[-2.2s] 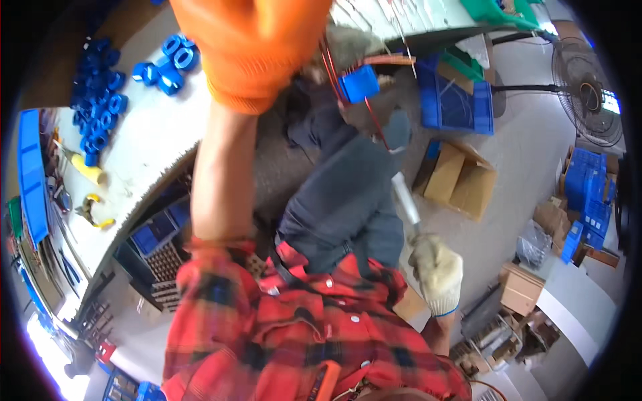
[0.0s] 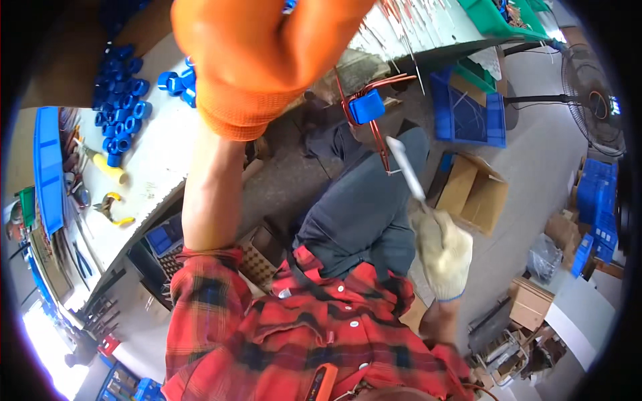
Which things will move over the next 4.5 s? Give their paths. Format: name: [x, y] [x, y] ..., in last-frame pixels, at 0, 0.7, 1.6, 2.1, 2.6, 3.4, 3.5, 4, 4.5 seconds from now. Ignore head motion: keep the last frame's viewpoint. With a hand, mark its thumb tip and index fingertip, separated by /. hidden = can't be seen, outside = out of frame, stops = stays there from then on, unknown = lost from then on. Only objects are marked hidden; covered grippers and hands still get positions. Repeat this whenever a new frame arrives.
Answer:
hook tool with white shaft and yellow handle: [420, 198] [412, 152] [379, 197] [493, 118] [398, 136] [361, 136] [354, 143] [390, 186] [414, 206]
left hand: outside/[333, 9] outside [300, 115]/[319, 64] [410, 30]/outside [369, 7]/[372, 13] [330, 1]/[351, 15] outside [477, 261]/[470, 226] [463, 263]/[459, 240]
right hand: [416, 234]/[419, 227] [424, 179]/[429, 180] [399, 132]/[395, 112] [474, 135]/[443, 132] [415, 167]/[413, 168] [381, 163]/[379, 170] [378, 176]/[375, 177] [429, 235]/[431, 232] [469, 219]/[464, 230]

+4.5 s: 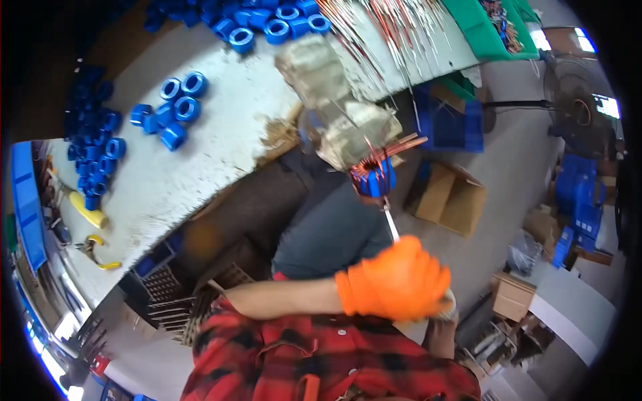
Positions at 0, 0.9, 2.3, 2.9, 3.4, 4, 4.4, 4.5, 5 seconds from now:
hook tool with white shaft and yellow handle: [395, 237] [380, 222] [396, 238] [349, 243] [431, 124] [542, 7] hidden [588, 92] [366, 234]
blue ring core wound with copper wire: [373, 177] [373, 177] [373, 177] [373, 177] [332, 115] outside hidden hidden hidden
blue ring core: [173, 136] [173, 136] [173, 136] [173, 136] [173, 136] [173, 136] [173, 136] [172, 137] [338, 170]
left hand: [438, 289]/[435, 269] [426, 269]/[414, 261] [447, 293]/[445, 275] [320, 185]/[343, 136] [356, 185]/[375, 126] [257, 265]/[238, 257] [179, 167]/[144, 137] [177, 166]/[147, 131] [330, 208]/[307, 137]
right hand: [446, 247]/[441, 256] [428, 247]/[426, 248] [368, 255]/[364, 257] [362, 259]/[362, 250] [417, 174]/[411, 184] [530, 16]/[530, 31] [564, 46]/[544, 46] [560, 93]/[537, 81] [380, 248]/[368, 260]

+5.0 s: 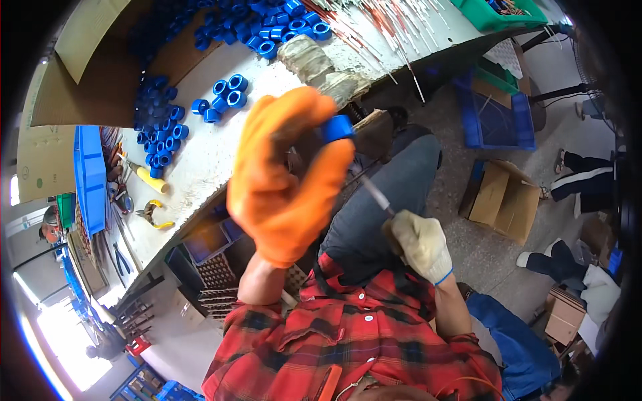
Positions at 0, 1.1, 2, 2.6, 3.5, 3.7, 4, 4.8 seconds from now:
hook tool with white shaft and yellow handle: [388, 210] [403, 189] [459, 162] [449, 45] [515, 143] [523, 226] [465, 278] [355, 158]
blue ring core: [337, 128] [349, 124] stops
bunch of copper wires: hidden hidden hidden hidden [450, 87] [464, 128] [342, 148] [354, 210]
left hand: [329, 150]/[299, 95] [353, 166]/[334, 104] [396, 187]/[377, 110] [388, 151]/[381, 108] [381, 223]/[377, 169] [399, 226]/[405, 183] [356, 169]/[379, 152] [309, 156]/[326, 146]
right hand: [399, 222]/[390, 235] [397, 209]/[390, 228] [446, 174]/[414, 170] [432, 61]/[432, 82] [471, 156]/[463, 162] [471, 225]/[464, 225] [434, 283]/[431, 281] [348, 196]/[347, 192]

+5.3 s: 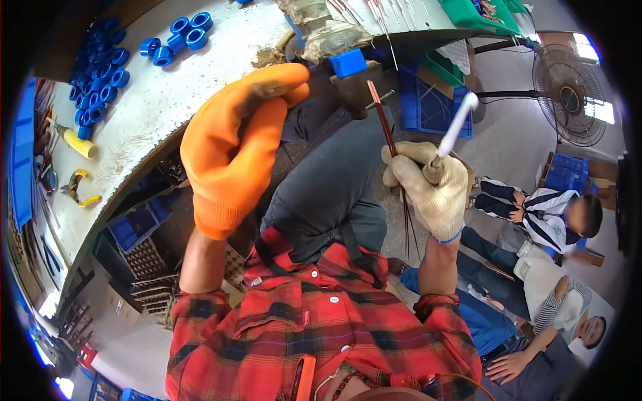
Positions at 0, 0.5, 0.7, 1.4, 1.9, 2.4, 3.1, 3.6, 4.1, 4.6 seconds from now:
hook tool with white shaft and yellow handle: [439, 158] [413, 81] [403, 66] [395, 69] [391, 102] [395, 125] [400, 149] [383, 113] [399, 245] [386, 123]
bunch of copper wires: [395, 160] [371, 89] [372, 82] [368, 80] [363, 181] [355, 132] [337, 51] [346, 49] [332, 53] [349, 57]
left hand: [274, 103]/[282, 64] [286, 41]/[291, 34] [313, 51]/[308, 43] [268, 58]/[273, 62] [330, 85]/[304, 88] [322, 89]/[298, 101] [321, 63]/[302, 76] [337, 73]/[327, 72] [329, 74]/[317, 80] [332, 78]/[313, 84]
right hand: [388, 165]/[382, 152] [389, 107]/[384, 99] [383, 96]/[385, 89] [383, 99]/[380, 86] [361, 130]/[364, 108] [339, 66]/[317, 39] [400, 159]/[394, 162] [383, 138]/[384, 141] [407, 256]/[404, 264] [395, 147]/[389, 153]

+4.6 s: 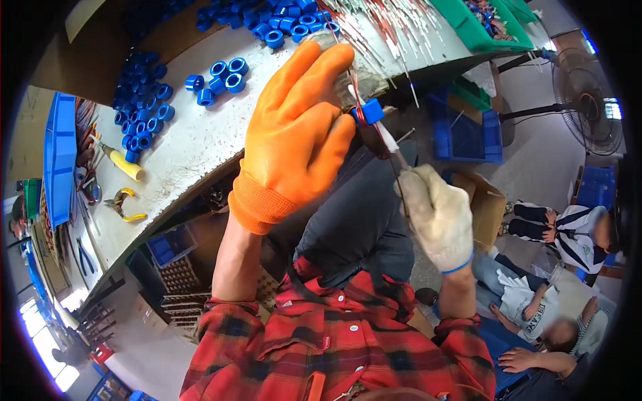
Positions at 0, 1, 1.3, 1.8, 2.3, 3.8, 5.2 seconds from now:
hook tool with white shaft and yellow handle: [398, 156] [435, 263] [429, 242] [389, 153] [429, 253] [430, 264] [379, 168]
bunch of copper wires: [357, 100] [362, 135] [374, 240] [350, 79] [349, 95] [387, 197] [352, 73]
left hand: [341, 123]/[327, 129] [335, 124]/[325, 108] [406, 127]/[423, 105] [356, 32]/[356, 39] [305, 30]/[320, 29] [384, 134]/[418, 120] [324, 19]/[330, 23]
right hand: [406, 179]/[403, 185] [437, 275]/[429, 292] [436, 260]/[433, 260] [394, 178]/[392, 191] [430, 264]/[425, 275] [433, 272]/[424, 282] [386, 210]/[371, 226]

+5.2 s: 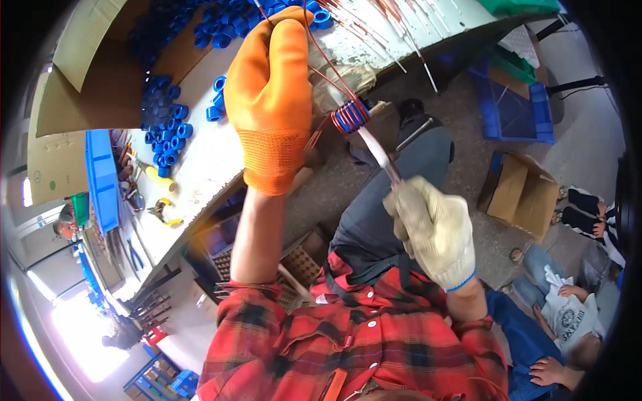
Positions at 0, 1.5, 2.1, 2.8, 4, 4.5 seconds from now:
hook tool with white shaft and yellow handle: [391, 171] [427, 222] [412, 199] [442, 129] [406, 150] [405, 180]
blue ring core: [350, 116] [350, 116] [325, 117] [351, 149] [349, 112] [352, 106]
bunch of copper wires: [333, 74] [355, 105] [393, 50] [369, 145] [322, 147] [328, 141]
metal vise handle: [414, 134] [414, 134] [414, 134] hidden [369, 166] [369, 175]
left hand: [272, 29]/[297, 23] [364, 130]/[373, 76] [351, 138]/[338, 91] [310, 157]/[324, 122] [330, 162]/[320, 138] [323, 161]/[321, 144]
right hand: [396, 221]/[385, 233] [436, 232]/[427, 241] [415, 218]/[410, 228] [391, 155]/[391, 151] [377, 163]/[370, 161] [340, 205]/[344, 197]

